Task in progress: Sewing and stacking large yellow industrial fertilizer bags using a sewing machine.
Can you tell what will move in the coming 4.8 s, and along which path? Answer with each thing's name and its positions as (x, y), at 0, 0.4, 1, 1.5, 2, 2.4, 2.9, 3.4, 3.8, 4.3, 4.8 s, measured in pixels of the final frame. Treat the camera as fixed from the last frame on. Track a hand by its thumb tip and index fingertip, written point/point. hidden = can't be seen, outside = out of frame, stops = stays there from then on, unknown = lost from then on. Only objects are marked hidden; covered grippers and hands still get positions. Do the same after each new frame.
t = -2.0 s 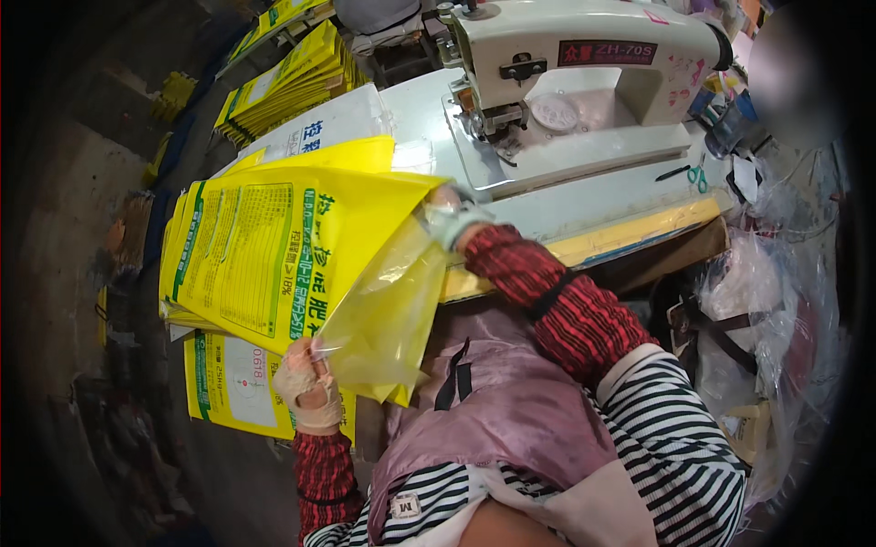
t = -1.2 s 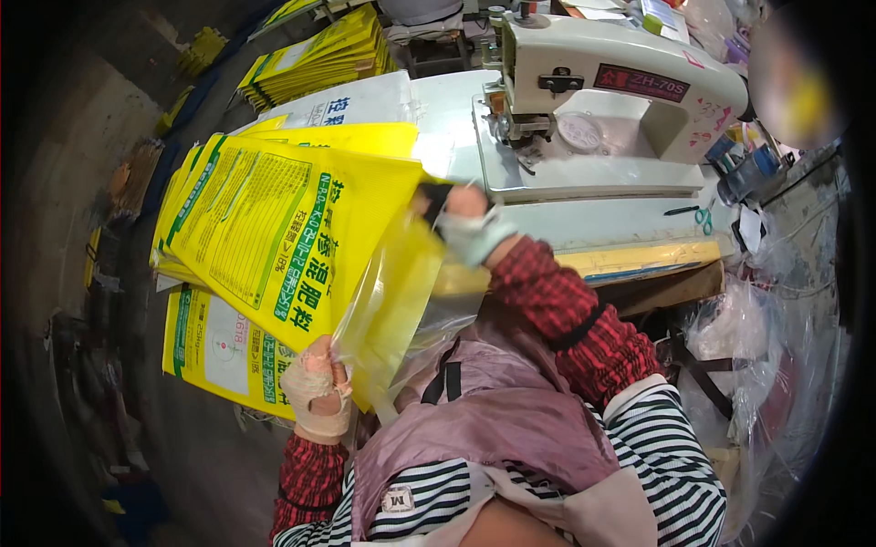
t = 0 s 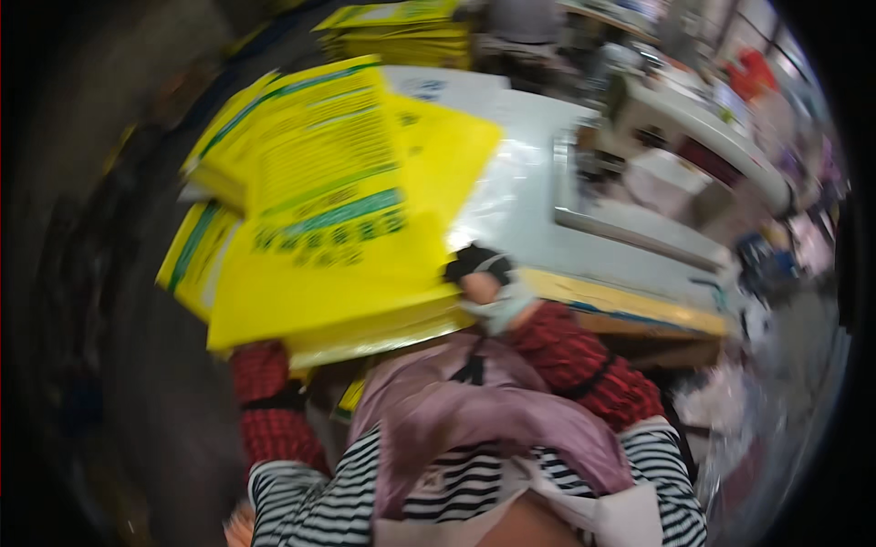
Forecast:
yellow fertilizer bag: (328, 212) (308, 224) (397, 155) (457, 185) (469, 151) (464, 153) (487, 139) (512, 126) (491, 145) (494, 146) (426, 148)
left hand: (273, 299)/(264, 294) (196, 312)/(224, 312) (481, 68)/(474, 84) (554, 164)/(542, 153) (445, 236)/(447, 232) (522, 294)/(529, 272) (517, 267)/(519, 257) (510, 233)/(510, 217) (530, 311)/(528, 295) (546, 321)/(545, 310) (521, 317)/(520, 302)
right hand: (454, 292)/(453, 269) (471, 278)/(460, 269) (505, 296)/(499, 288) (560, 342)/(565, 320) (554, 224)/(554, 220) (539, 224)/(537, 228) (545, 239)/(543, 235) (553, 225)/(565, 213) (544, 234)/(552, 231) (534, 235)/(546, 221) (514, 234)/(516, 244)

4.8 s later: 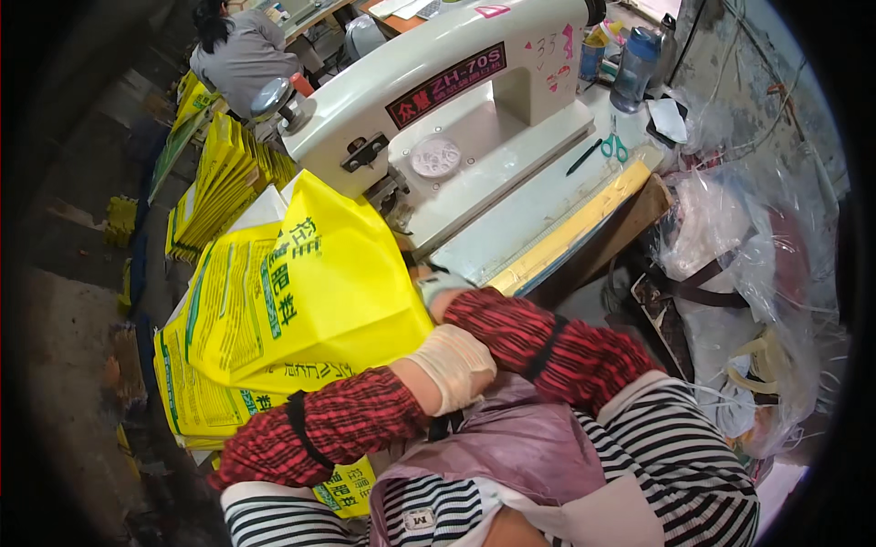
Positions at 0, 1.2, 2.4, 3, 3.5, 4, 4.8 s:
yellow fertilizer bag: (294, 287) (327, 267) (311, 286) (327, 280) (308, 234) (298, 165) hidden
left hand: (476, 393)/(467, 379) (483, 353)/(477, 350) (447, 288)/(444, 292) (496, 335)/(475, 311) (471, 292)/(455, 284) (382, 222)/(369, 207) (494, 249)/(484, 233)
right hand: (438, 271)/(449, 274) (441, 245)/(447, 221) (468, 333)/(464, 312) (462, 283)/(463, 284) (455, 259)/(462, 260) (504, 299)/(503, 302) (551, 363)/(549, 358)

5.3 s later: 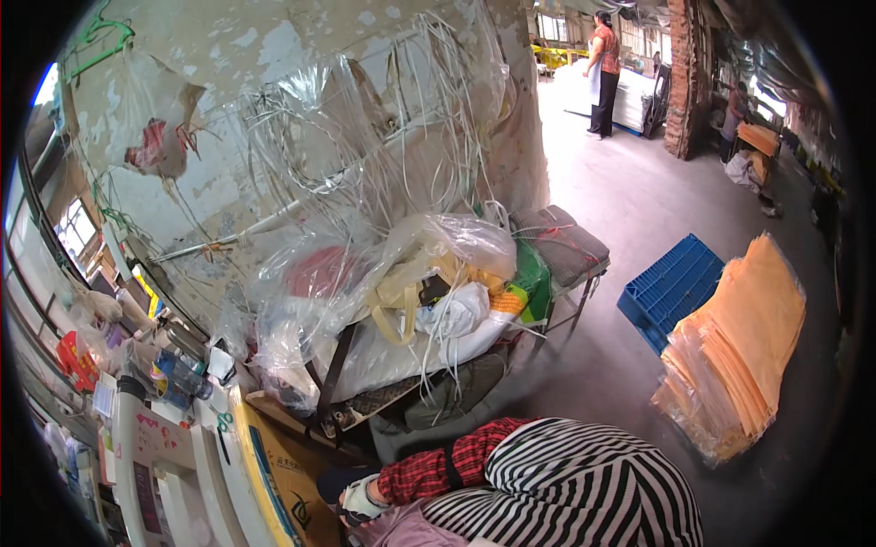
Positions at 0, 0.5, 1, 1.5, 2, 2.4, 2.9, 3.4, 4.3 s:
left hand: outside outside (359, 498)/(361, 497) (346, 456)/(342, 454) (362, 445)/(353, 436) (359, 444)/(351, 437) (360, 444)/(351, 437) (357, 450)/(344, 443) (372, 447)/(370, 443)
right hand: (348, 517)/(350, 522) (353, 498)/(349, 499) (366, 497)/(366, 498) (375, 484)/(371, 483) (373, 467)/(374, 472) (367, 462)/(370, 469) (365, 463)/(371, 468) (389, 360)/(383, 353) (407, 485)/(412, 486)

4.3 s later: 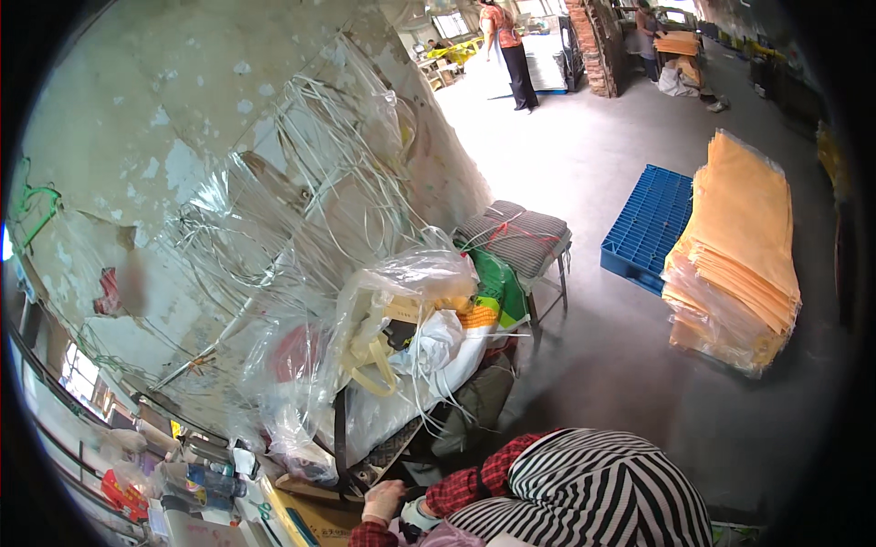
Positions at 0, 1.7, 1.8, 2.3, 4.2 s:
left hand: (402, 489)/(400, 485) (413, 486)/(424, 494) (414, 484)/(424, 491) (405, 484)/(417, 491) outside
right hand: (442, 516)/(447, 515) (412, 519)/(416, 520) (415, 517)/(418, 517) (419, 522)/(422, 524) outside

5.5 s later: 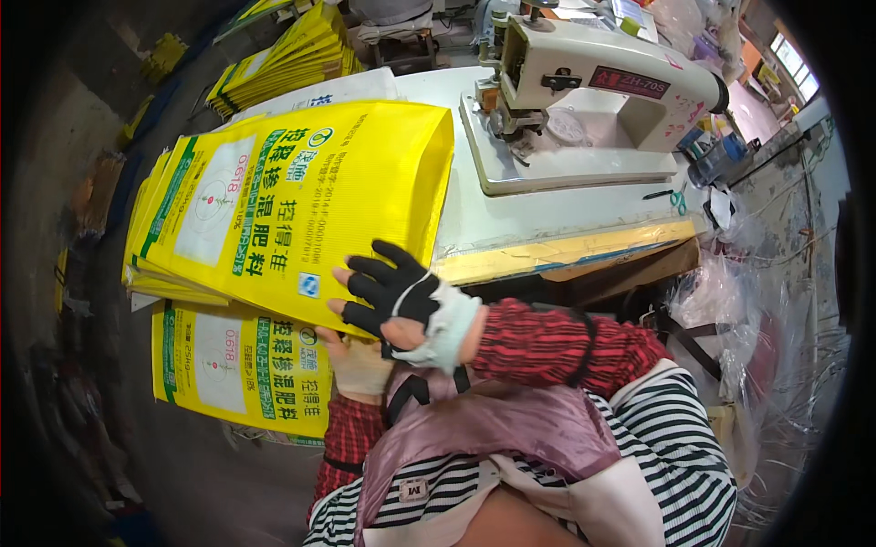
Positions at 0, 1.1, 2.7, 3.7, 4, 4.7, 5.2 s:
yellow fertilizer bag: (281, 208) (287, 232) (265, 353) (265, 367) (271, 362) (260, 384) (273, 423)
left hand: (314, 327)/(351, 288) (357, 371)/(356, 364) (367, 431)/(371, 435) (275, 400)/(269, 402) (325, 437)/(335, 438) (289, 469)/(288, 466) (319, 375)/(309, 361)
right hand: (371, 328)/(344, 298) (456, 224)/(459, 214) (376, 316)/(370, 309) (462, 312)/(456, 313) (436, 327)/(432, 328) (360, 372)/(379, 362) (321, 400)/(320, 411)

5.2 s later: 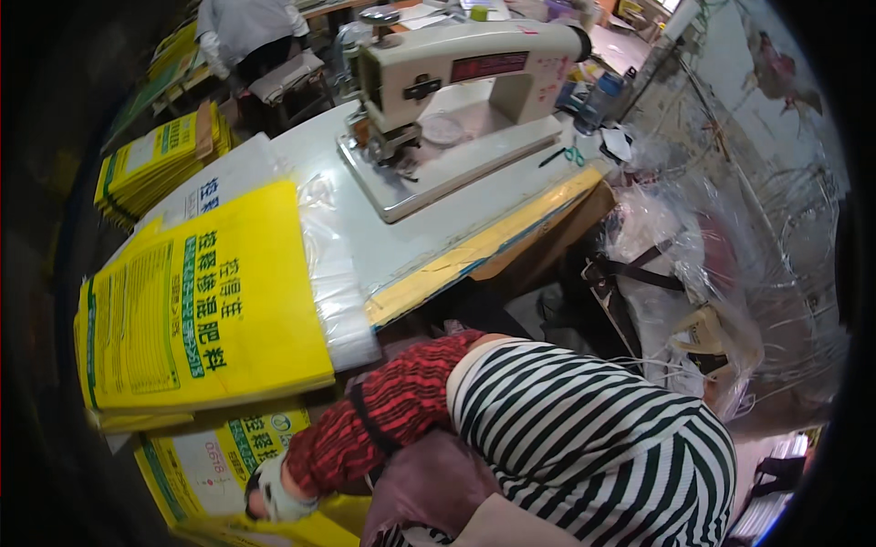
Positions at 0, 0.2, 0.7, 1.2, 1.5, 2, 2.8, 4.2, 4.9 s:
yellow fertilizer bag: (294, 526) (252, 496) (259, 253) (263, 316) (275, 309) (250, 300) (282, 282) (278, 272) (278, 272)
black pen: (552, 157) (552, 157) (552, 157) (553, 141) (555, 129) (556, 103) (332, 257) (335, 258) (343, 239)
left hand: (311, 464)/(295, 453) (321, 462)/(299, 444) (397, 329)/(398, 323) (231, 438)/(243, 424) (154, 459)/(152, 447) (152, 327)/(147, 319) (311, 307)/(314, 290) (310, 309)/(308, 287) (305, 312)/(309, 284)
right hand: (325, 485)/(331, 497) (215, 443)/(203, 434) (531, 170)/(520, 168) (512, 130)/(509, 135) (585, 150)/(582, 155) (549, 85)/(542, 84) (313, 270)/(315, 266) (312, 270)/(317, 266) (318, 266)/(322, 264)

